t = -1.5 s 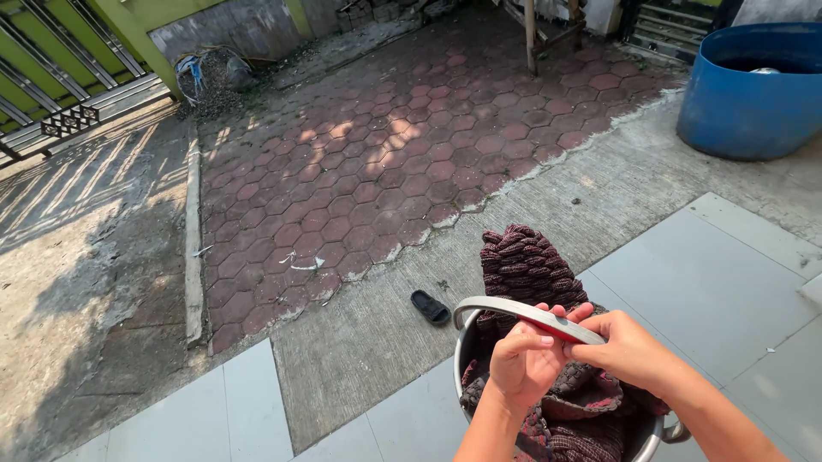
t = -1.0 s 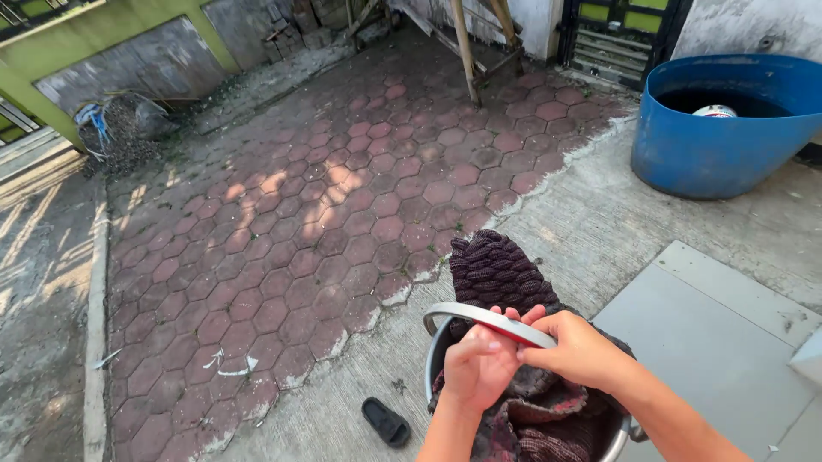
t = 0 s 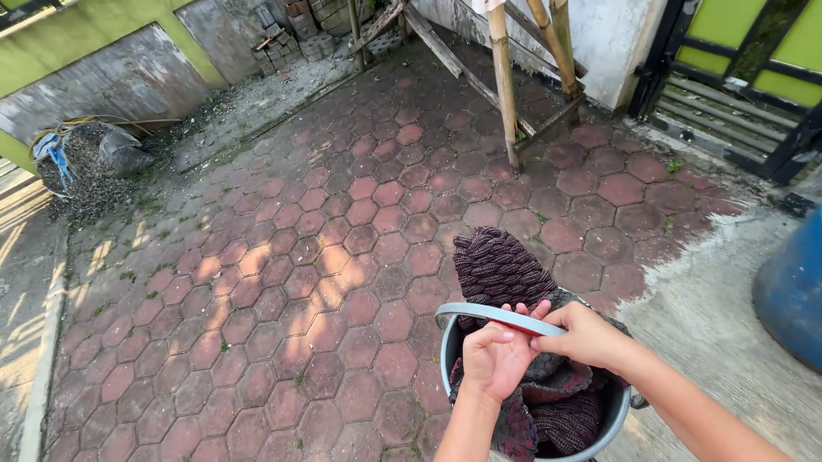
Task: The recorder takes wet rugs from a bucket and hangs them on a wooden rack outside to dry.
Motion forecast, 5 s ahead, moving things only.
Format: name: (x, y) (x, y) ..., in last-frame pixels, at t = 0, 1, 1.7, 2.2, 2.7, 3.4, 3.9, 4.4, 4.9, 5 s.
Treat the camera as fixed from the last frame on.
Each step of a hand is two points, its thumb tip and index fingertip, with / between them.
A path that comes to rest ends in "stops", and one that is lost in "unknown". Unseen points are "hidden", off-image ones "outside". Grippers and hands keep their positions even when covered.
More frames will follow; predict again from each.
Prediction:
grey plastic bucket: (534, 389) (397, 131) (398, 112) (417, 125) (426, 139) (420, 143) stops
grey woven rug with red edges: (546, 372) (411, 128) (411, 101) (425, 117) (432, 133) (422, 134) (408, 92) (389, 29) outside outside
purple braided rug: (501, 272) (389, 102) (396, 89) (415, 103) stops
left hand: (508, 340)/(508, 310) (379, 101)/(385, 101) (391, 96)/(392, 99) (413, 117)/(412, 120) (409, 135)/(404, 141) (413, 128)/(414, 120) (404, 82)/(407, 92) (391, 14)/(395, 16) outside outside
right hand: (537, 346)/(531, 344) (401, 122)/(401, 125) (401, 105)/(401, 106) (418, 120)/(419, 120) (423, 138)/(425, 139) (429, 136)/(434, 130) (405, 83)/(402, 74) (386, 17)/(379, 7) outside outside

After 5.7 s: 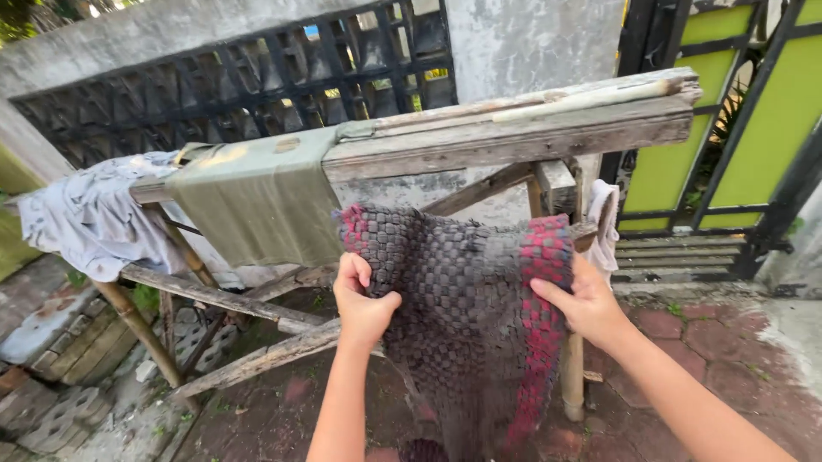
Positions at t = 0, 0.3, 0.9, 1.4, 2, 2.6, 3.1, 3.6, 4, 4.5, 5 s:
grey woven rug with red edges: (462, 321) (477, 263) (510, 101) (518, 184) (424, 228) stops
olive green shirt: (263, 199) (263, 199) (263, 199) (263, 199) (263, 199) (263, 199) (263, 199) (299, 195) (297, 193) (225, 176) (39, 197)
left hand: (392, 292)/(362, 281) (410, 233)/(381, 236) (436, 11)/outside (443, 114)/(447, 101) (414, 172)/(406, 159) (276, 310)/(265, 295) (196, 301)/(190, 286) (182, 189)/(184, 186) (192, 169)/(185, 171) (133, 140)/(134, 142) outside
right hand: (537, 288)/(536, 253) (554, 218)/(552, 187) outside (564, 75)/(580, 49) (457, 139)/(454, 125) (327, 271)/(327, 266) (287, 239)/(291, 235) (338, 145)/(356, 144) (349, 138)/(361, 134) (276, 61)/(283, 60) (99, 86)/(102, 87)

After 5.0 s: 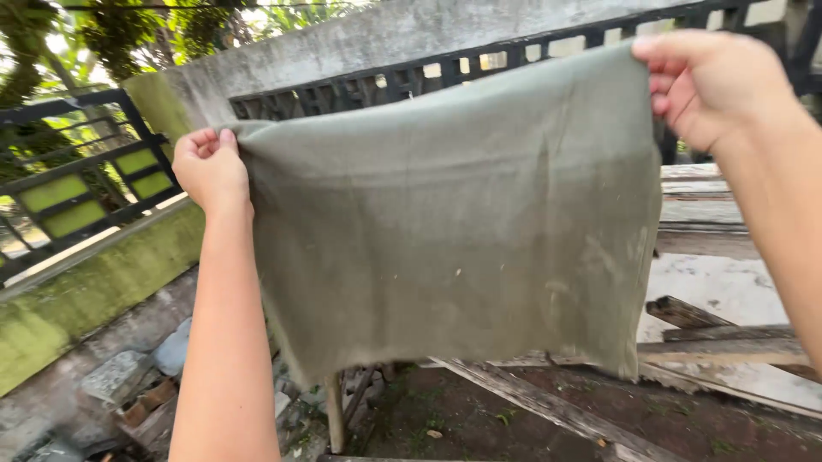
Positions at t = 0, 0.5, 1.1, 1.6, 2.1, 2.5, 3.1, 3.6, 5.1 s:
olive green shirt: (450, 225) (404, 221) (448, 197) stops
left hand: (231, 131)/(222, 133) (255, 121)/(229, 119) (594, 173)/(584, 176) outside outside outside outside outside outside
right hand: (649, 44)/(654, 47) (505, 70)/(507, 78) (674, 171)/(658, 177) outside outside outside outside outside outside

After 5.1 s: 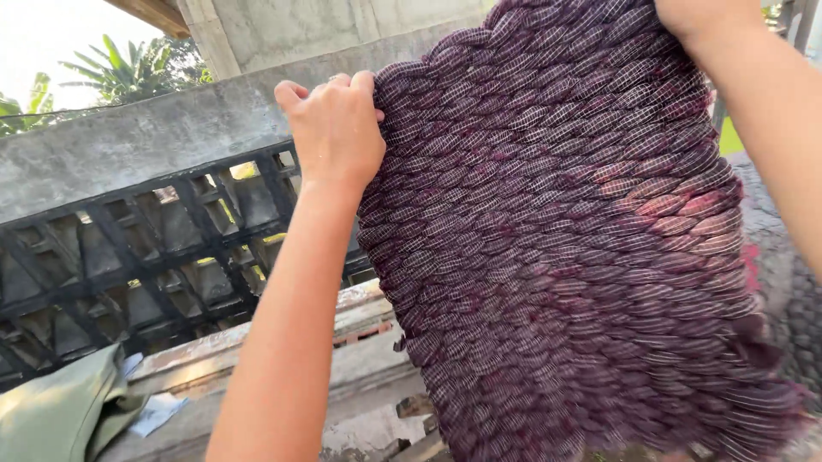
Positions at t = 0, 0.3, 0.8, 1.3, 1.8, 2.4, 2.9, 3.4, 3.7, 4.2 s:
purple braided rug: (565, 244) (532, 274) (499, 325) stops
left hand: (369, 107)/(365, 100) (384, 180)/(389, 174) (458, 232)/(456, 195) (821, 340)/(788, 291) outside outside outside outside outside outside
right hand: (656, 22)/outside (538, 120)/(570, 77) (604, 173)/(603, 164) outside outside outside outside outside outside outside

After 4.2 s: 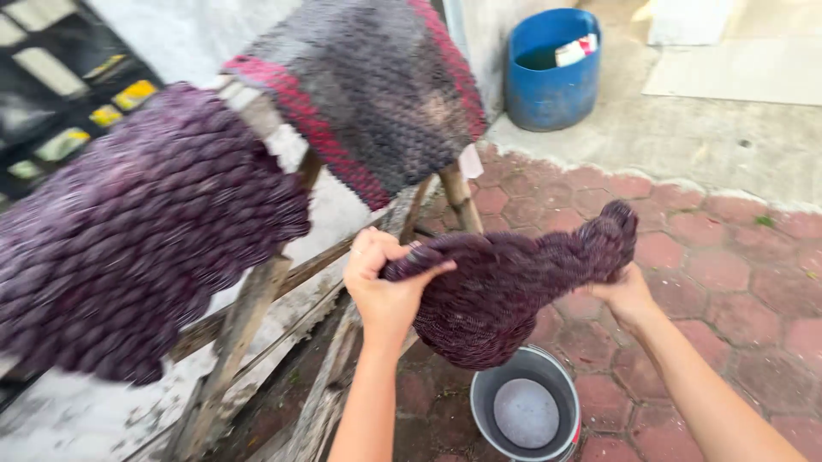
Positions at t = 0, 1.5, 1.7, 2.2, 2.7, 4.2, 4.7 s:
purple braided rug: (501, 289) outside outside outside outside outside hidden
left hand: (450, 259)/(407, 261) outside outside outside outside (406, 322)/(404, 307) (530, 402)/(533, 402)
right hand: (575, 292)/(574, 262) outside outside outside outside/(25, 231) (476, 273)/(476, 275) (589, 419)/(587, 410)

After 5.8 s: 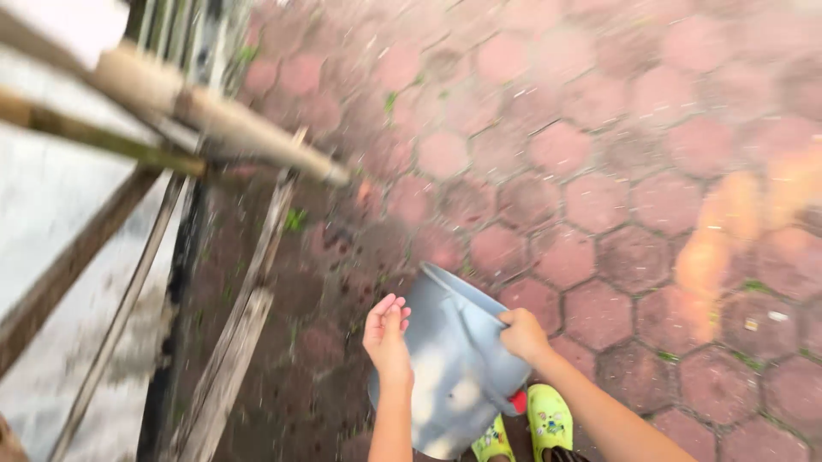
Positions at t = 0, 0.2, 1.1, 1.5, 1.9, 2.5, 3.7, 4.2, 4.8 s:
grey plastic bucket: (452, 362) (556, 323) (744, 207) outside outside outside outside outside outside
left hand: (395, 307)/(392, 295) (486, 246)/(482, 234) outside outside outside outside outside outside outside
right hand: (508, 332)/(490, 323) (632, 300)/(612, 289) outside outside outside outside unknown

